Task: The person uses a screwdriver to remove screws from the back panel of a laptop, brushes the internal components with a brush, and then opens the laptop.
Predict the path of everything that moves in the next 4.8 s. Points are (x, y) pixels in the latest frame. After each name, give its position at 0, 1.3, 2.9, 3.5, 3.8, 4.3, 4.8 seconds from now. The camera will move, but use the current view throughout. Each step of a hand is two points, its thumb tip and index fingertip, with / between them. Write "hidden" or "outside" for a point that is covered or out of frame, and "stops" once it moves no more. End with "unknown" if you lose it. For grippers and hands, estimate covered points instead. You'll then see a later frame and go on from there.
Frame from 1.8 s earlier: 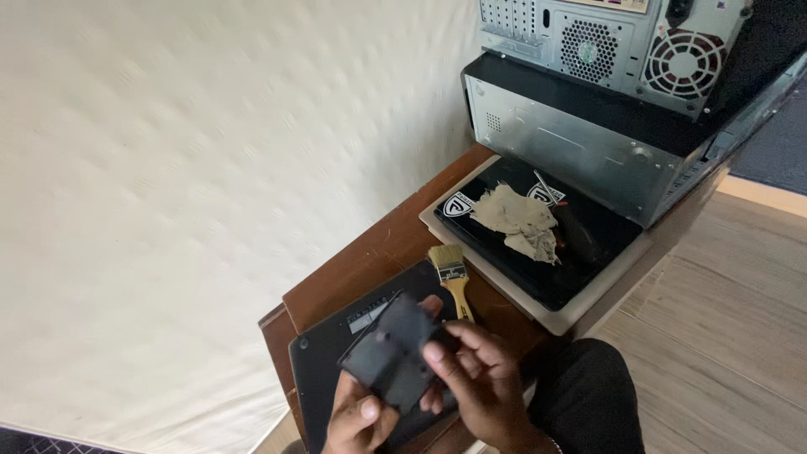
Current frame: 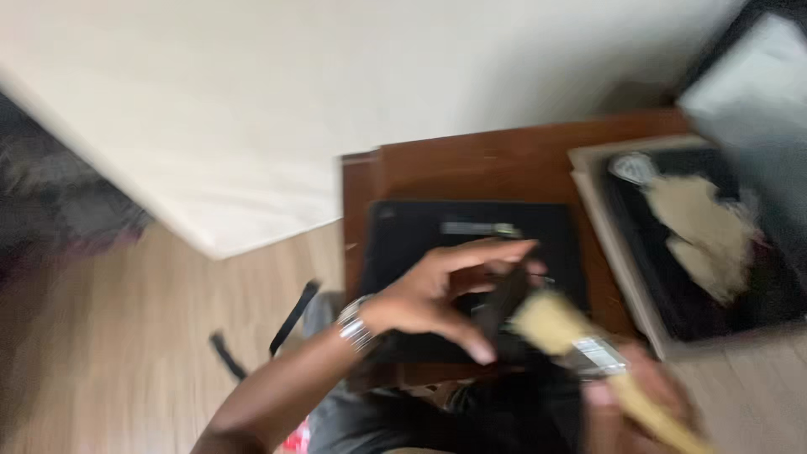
small black square laptop cover panel: (504, 300) (512, 313) (489, 330) (510, 321) (509, 326) (516, 338) (490, 347)
wooden paintbrush with red-tipped handle: (618, 381) (504, 373) (607, 382) (602, 392) (629, 394) (549, 375) (611, 401)
left hand: (486, 356)/(527, 249) (508, 393)/(539, 280) (466, 336)/(496, 287) (502, 366)/(511, 278) (499, 371)/(504, 275) (499, 401)/(498, 302) (494, 391)/(493, 284)
right hand: (594, 373)/(619, 342) (469, 334)/(476, 312) (559, 358)/(548, 336) (561, 371)/(556, 352) (580, 375)/(585, 352) (511, 380)/(511, 361) (556, 373)/(555, 350)

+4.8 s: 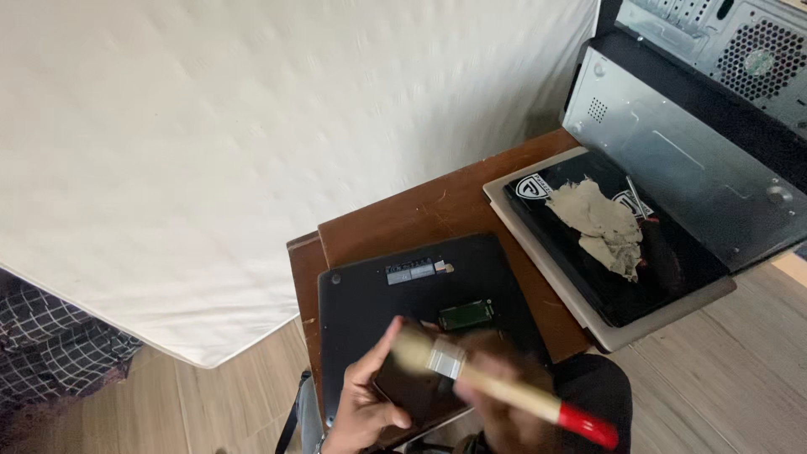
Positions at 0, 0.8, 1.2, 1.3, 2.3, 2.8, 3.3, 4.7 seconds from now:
small black square laptop cover panel: (409, 375) (353, 351) (372, 330) (391, 328) (393, 360) (378, 353) (368, 367) (402, 371)
wooden paintbrush with red-tipped handle: (492, 385) (518, 369) (434, 398) (430, 395) (478, 347) (428, 410) (401, 425) (577, 263)
left hand: (416, 414)/(402, 317) (301, 379)/(340, 297) (362, 354)/(362, 282) (376, 356)/(371, 293) (341, 374)/(406, 309) (323, 410)/(376, 309) (303, 406)/(359, 322) (396, 403)/(400, 336)
right hand: (462, 378)/(458, 357) (506, 381)/(507, 365) (425, 396)/(443, 336) (427, 396)/(436, 347) (479, 374)/(502, 368) (427, 401)/(434, 411) (441, 395)/(431, 382) (548, 323)/(574, 246)

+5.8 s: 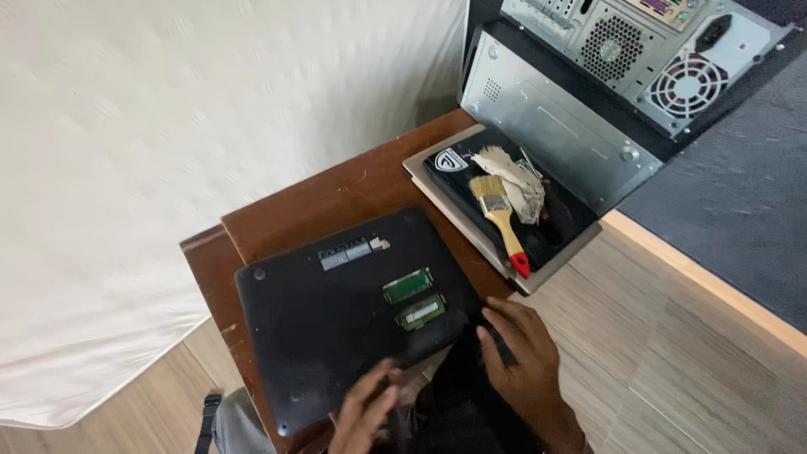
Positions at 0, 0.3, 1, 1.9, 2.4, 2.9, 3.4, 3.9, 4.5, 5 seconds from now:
small black square laptop cover panel: (392, 426) outside (238, 325) (271, 323) (271, 327) stops
wooden paintbrush with red-tipped handle: (502, 223) (502, 223) (488, 301) (384, 292) (376, 288) (403, 290) (416, 271) (389, 298) (416, 272) (403, 280)
left hand: (394, 414)/(396, 377) (308, 417)/(320, 382) (224, 357)/(244, 301) (279, 336)/(282, 290) (282, 336)/(283, 291) (286, 337)/(283, 292) (283, 341)/(277, 293) (285, 338)/(282, 294) stops
right hand: (484, 330)/(486, 313) (506, 303)/(510, 282) (537, 305)/(543, 292) (387, 301)/(376, 285) (382, 296)/(371, 288) (408, 312)/(400, 309) (425, 302)/(416, 301) (397, 307)/(384, 299) (421, 276)/(436, 286) (409, 299)/(409, 293)

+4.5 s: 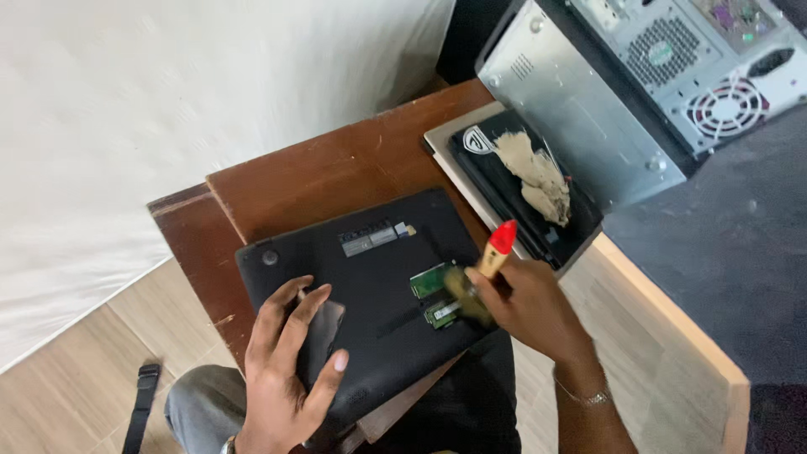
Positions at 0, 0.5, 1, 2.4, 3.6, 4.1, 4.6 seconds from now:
small black square laptop cover panel: (323, 337) (318, 334) (314, 333) (293, 329) (387, 365) (431, 435) hidden
wooden paintbrush with red-tipped handle: (484, 269) (476, 281) (482, 249) (543, 209) (539, 220) stops
left hand: (341, 344)/(327, 286) (343, 343)/(327, 285) (344, 339)/(329, 283) (356, 340)/(340, 286) (454, 364)/(451, 323) (496, 436)/(466, 360) (468, 425)/(438, 354)
right hand: (472, 268)/(484, 278) (464, 295)/(457, 286) (466, 270)/(463, 268) (542, 213)/(550, 195) (532, 447)/(533, 442) (571, 440)/(552, 428) (501, 260)/(495, 249)

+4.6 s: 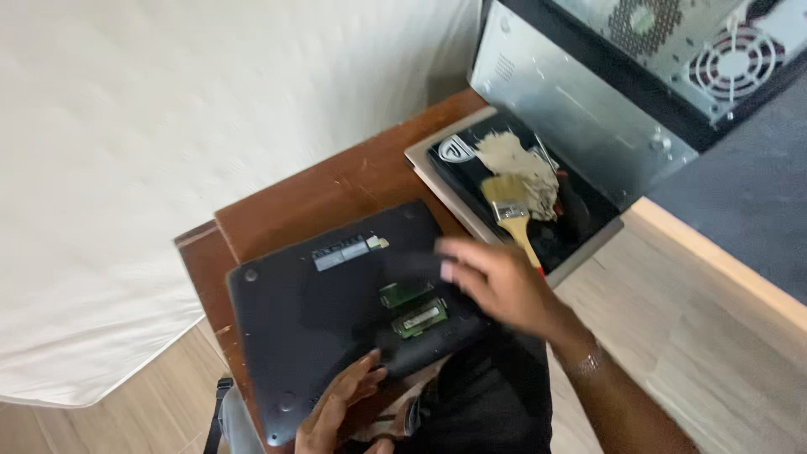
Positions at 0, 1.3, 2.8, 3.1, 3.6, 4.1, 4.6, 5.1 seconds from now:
dark laptop with exposed memory bay: (353, 313) (354, 309) (398, 305) (391, 311) (346, 289) (336, 285) (402, 296) (419, 286)
left hand: (393, 434)/(364, 361) (299, 352)/(242, 321) (481, 372)/(454, 317) (473, 372)/(453, 315) (461, 318)/(460, 273) (462, 307)/(463, 259) (468, 319)/(466, 275) (480, 309)/(454, 280)
right hand: (444, 269)/(442, 258) (455, 342)/(469, 321) (493, 364)/(482, 339) (468, 364)/(470, 344) (457, 367)/(455, 346) (450, 371)/(448, 349) (517, 337)/(524, 299) (521, 302)/(504, 276)

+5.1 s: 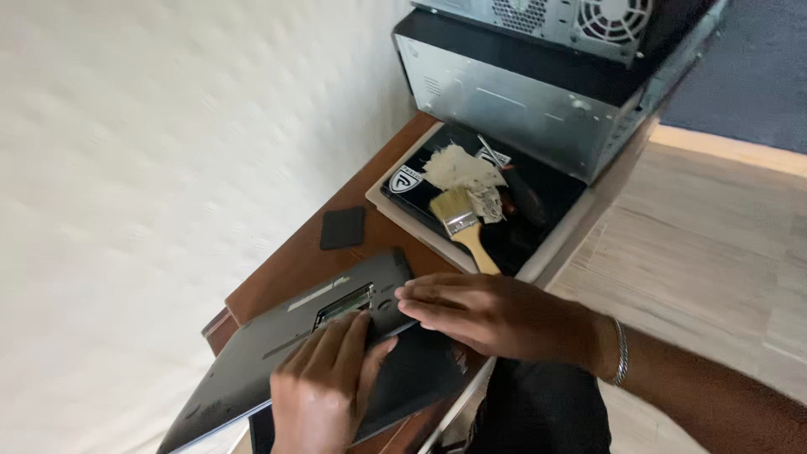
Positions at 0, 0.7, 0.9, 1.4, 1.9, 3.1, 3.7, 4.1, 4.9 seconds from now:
dark laptop with exposed memory bay: (296, 343) (311, 342) (313, 341) (316, 345) (320, 356) (323, 351) (318, 352) stops
left hand: (395, 341)/(369, 318) (405, 351)/(384, 320) (405, 353)/(386, 321) (410, 352)/(391, 327) (418, 355)/(391, 345) (439, 353)/(444, 330) (405, 363)/(420, 329) (414, 366)/(414, 341) (422, 428)/(426, 365)
right hand: (433, 324)/(398, 307) (430, 322)/(423, 336) (428, 324)/(434, 342) (431, 336)/(421, 347) (437, 340)/(436, 347) (432, 329)/(425, 348) (438, 326)/(434, 296) (436, 308)/(428, 299) (424, 294)/(422, 291)

